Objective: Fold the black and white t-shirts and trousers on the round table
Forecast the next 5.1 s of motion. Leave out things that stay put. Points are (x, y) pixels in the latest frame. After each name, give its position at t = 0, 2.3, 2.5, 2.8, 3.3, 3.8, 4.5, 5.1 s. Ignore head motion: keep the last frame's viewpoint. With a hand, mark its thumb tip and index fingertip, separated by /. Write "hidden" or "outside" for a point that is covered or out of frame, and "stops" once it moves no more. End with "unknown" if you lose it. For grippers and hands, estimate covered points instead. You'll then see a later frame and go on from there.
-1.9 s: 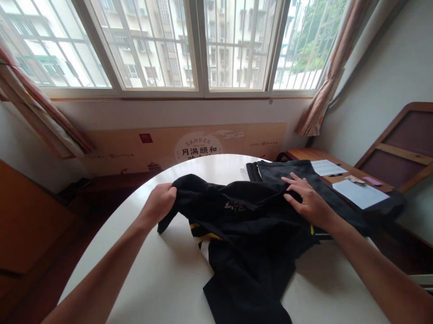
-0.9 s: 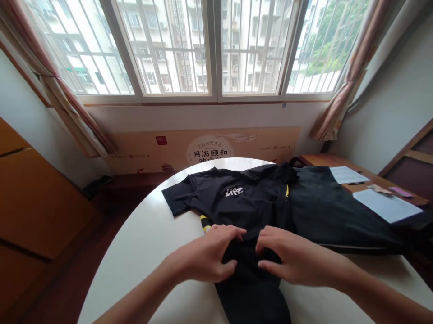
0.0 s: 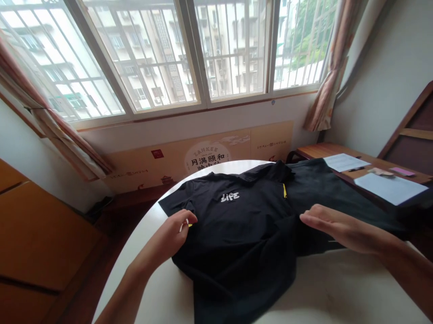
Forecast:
black t-shirt with white and yellow print: (240, 241) (236, 258) (235, 259) (235, 261) (230, 258) (232, 253) stops
left hand: (187, 227)/(196, 226) (189, 217)/(179, 210) (181, 216)/(171, 214) (182, 216)/(176, 205) (187, 217)/(181, 205) (202, 222)/(198, 209) (201, 223)/(192, 207) (178, 218)/(168, 213)

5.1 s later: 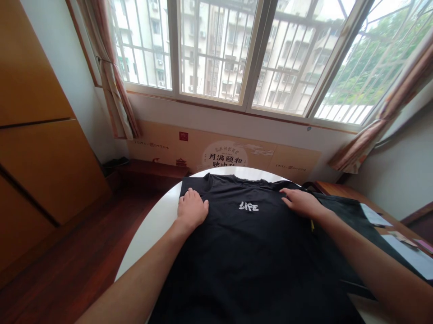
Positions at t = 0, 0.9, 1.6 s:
right hand: (282, 198)/(278, 193) (307, 181)/(305, 182) (278, 179)/(278, 176)

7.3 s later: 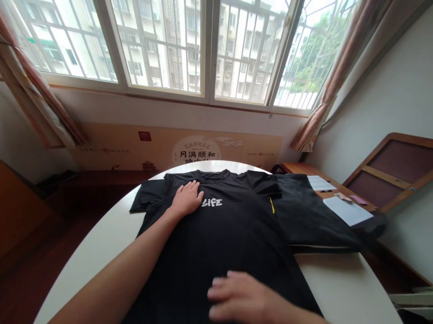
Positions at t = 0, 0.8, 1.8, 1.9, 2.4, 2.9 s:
left hand: (202, 191)/(199, 182) (182, 183)/(173, 176) (165, 181)/(141, 182) (161, 182)/(139, 182) (178, 183)/(169, 176) (178, 183)/(162, 178)
right hand: (228, 298)/(214, 275) (231, 179)/(236, 174) (222, 180)/(230, 174) (222, 179)/(230, 174) (265, 181)/(272, 176) (271, 175)/(270, 177)

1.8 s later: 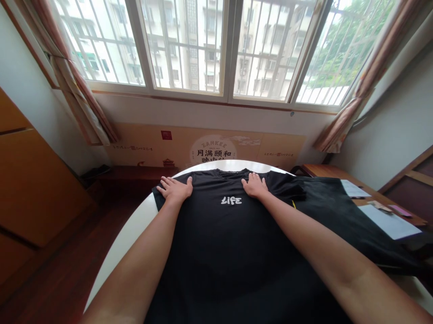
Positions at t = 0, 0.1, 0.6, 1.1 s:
left hand: (189, 177)/(167, 177) (185, 178)/(165, 177) (201, 179)/(192, 172) (201, 179)/(185, 174)
right hand: (243, 178)/(251, 173) (243, 178)/(251, 173) (290, 181)/(298, 177) (297, 175)/(296, 178)

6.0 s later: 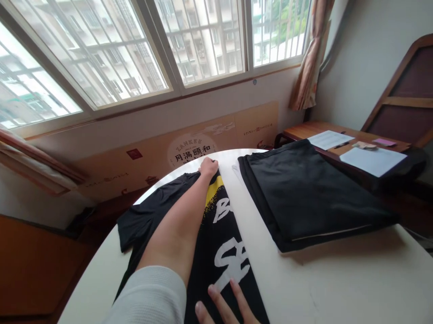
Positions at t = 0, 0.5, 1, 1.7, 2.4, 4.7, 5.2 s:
black t-shirt with white and yellow print: (203, 245) (192, 249) (191, 254) (189, 260) (189, 264) (193, 273) (191, 275)
left hand: (217, 161)/(216, 164) (206, 174)/(204, 172) (207, 164)/(201, 167) (183, 181)/(173, 181) (179, 205)/(170, 192) (178, 210)/(177, 209) (175, 203)/(160, 193)

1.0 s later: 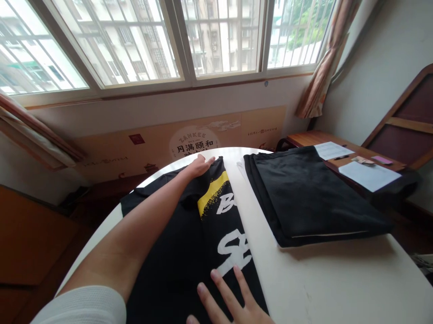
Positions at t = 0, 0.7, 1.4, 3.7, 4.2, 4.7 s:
black t-shirt with white and yellow print: (189, 241) (186, 247) (187, 250) (192, 258) (190, 259) (196, 253)
left hand: (215, 157)/(207, 159) (189, 171)/(178, 170) (183, 193)/(175, 179) (183, 198)/(182, 197) (180, 190)/(166, 178) (181, 191)/(161, 183)
right hand: outside/(185, 317) outside/(184, 323) outside unknown

